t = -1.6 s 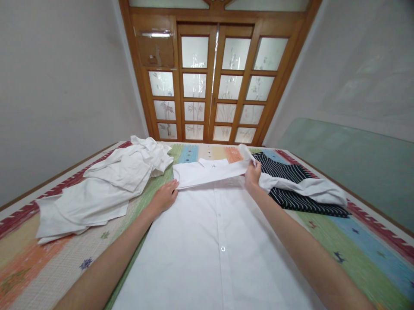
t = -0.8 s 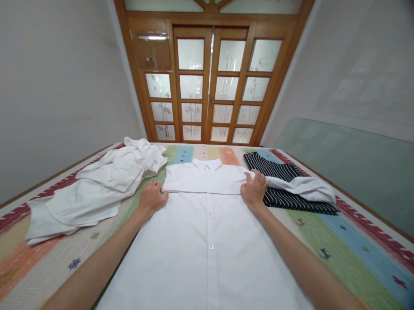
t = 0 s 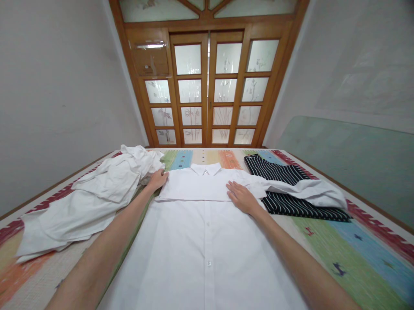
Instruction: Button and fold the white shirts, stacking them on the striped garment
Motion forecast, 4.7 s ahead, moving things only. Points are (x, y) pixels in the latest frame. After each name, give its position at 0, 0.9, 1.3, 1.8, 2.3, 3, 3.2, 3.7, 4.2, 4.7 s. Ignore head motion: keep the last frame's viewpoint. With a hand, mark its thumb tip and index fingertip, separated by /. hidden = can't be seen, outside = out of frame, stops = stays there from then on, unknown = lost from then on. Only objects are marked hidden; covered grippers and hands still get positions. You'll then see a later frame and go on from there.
left hand: (167, 174)/(166, 172) (170, 172)/(170, 172) (169, 171)/(169, 169) (163, 187)/(158, 197) (161, 191)/(158, 196) (169, 180)/(166, 184) (167, 178)/(165, 182) (170, 177)/(166, 182) (172, 179)/(163, 174) (163, 179)/(161, 174)

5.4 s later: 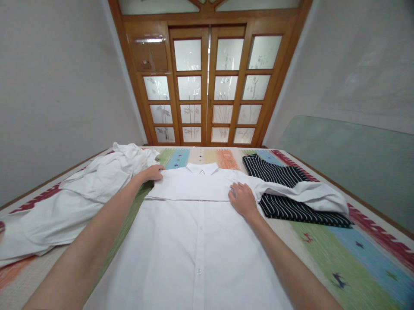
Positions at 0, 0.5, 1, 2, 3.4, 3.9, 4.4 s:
left hand: (157, 178)/(164, 175) (160, 175)/(161, 175) (156, 166)/(159, 158) (177, 186)/(174, 179) (175, 186)/(175, 180) stops
right hand: (231, 191)/(230, 188) (232, 191)/(230, 188) (232, 191)/(231, 188) (228, 193)/(231, 183) (303, 186)/(305, 180) unknown

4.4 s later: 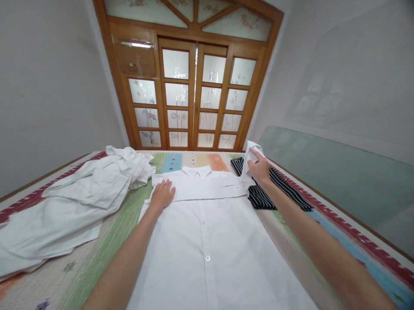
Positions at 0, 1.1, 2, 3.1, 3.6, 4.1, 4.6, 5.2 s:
left hand: (173, 189)/(172, 183) (173, 188)/(172, 184) (162, 186)/(163, 176) (160, 185)/(159, 183) (157, 186)/(159, 186) (157, 186)/(158, 183) stops
right hand: (250, 161)/(251, 149) (203, 187)/(201, 166) (228, 174)/(223, 171) (233, 171)/(230, 174) (234, 175)/(233, 174) unknown

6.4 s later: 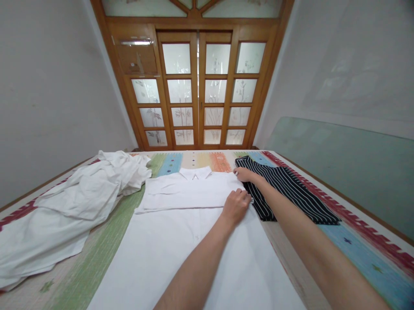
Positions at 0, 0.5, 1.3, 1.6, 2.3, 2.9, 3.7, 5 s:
left hand: (250, 200)/(249, 199) (249, 205)/(252, 202) (251, 207)/(253, 203) (251, 205)/(250, 201) (180, 190)/(175, 183) (171, 189)/(162, 182) (171, 190)/(167, 182) (172, 191)/(168, 183)
right hand: (238, 178)/(231, 175) (237, 174)/(233, 174) (240, 173)/(235, 175) (236, 172)/(233, 171) (219, 191)/(225, 181) (223, 187)/(229, 179) (222, 186)/(228, 180) (229, 181)/(237, 177)

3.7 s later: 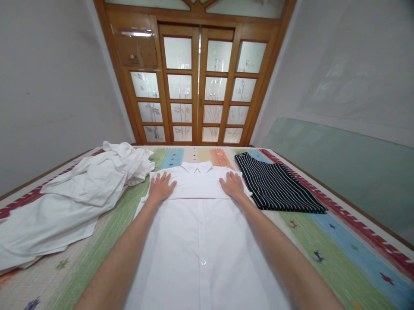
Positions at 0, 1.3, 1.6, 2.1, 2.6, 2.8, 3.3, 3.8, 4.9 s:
right hand: (222, 179)/(228, 174) (228, 175)/(236, 171) (230, 176)/(232, 174) (234, 176)/(240, 174) (235, 170)/(237, 171) (237, 167)/(239, 169) (240, 165)/(242, 168) (238, 170)/(236, 171) (221, 179)/(222, 174)

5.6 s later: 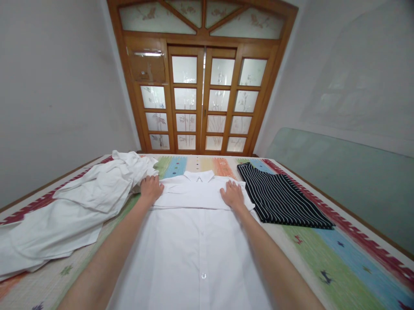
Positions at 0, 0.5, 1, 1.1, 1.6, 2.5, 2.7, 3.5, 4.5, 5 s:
left hand: (161, 184)/(158, 180) (176, 198)/(174, 191) (163, 192)/(160, 184) (160, 193)/(159, 185) (153, 200)/(158, 195) (169, 204)/(172, 197) (169, 204)/(171, 197) (150, 264)/(158, 236) (135, 238)/(132, 221) (140, 241)/(144, 227)
right hand: (223, 189)/(227, 183) (217, 197)/(217, 189) (218, 199)/(218, 191) (220, 198)/(220, 191) (225, 197)/(230, 189) (221, 193)/(230, 185) (219, 196)/(228, 187) (253, 290)/(240, 249) (270, 246)/(270, 233) (262, 250)/(254, 233)

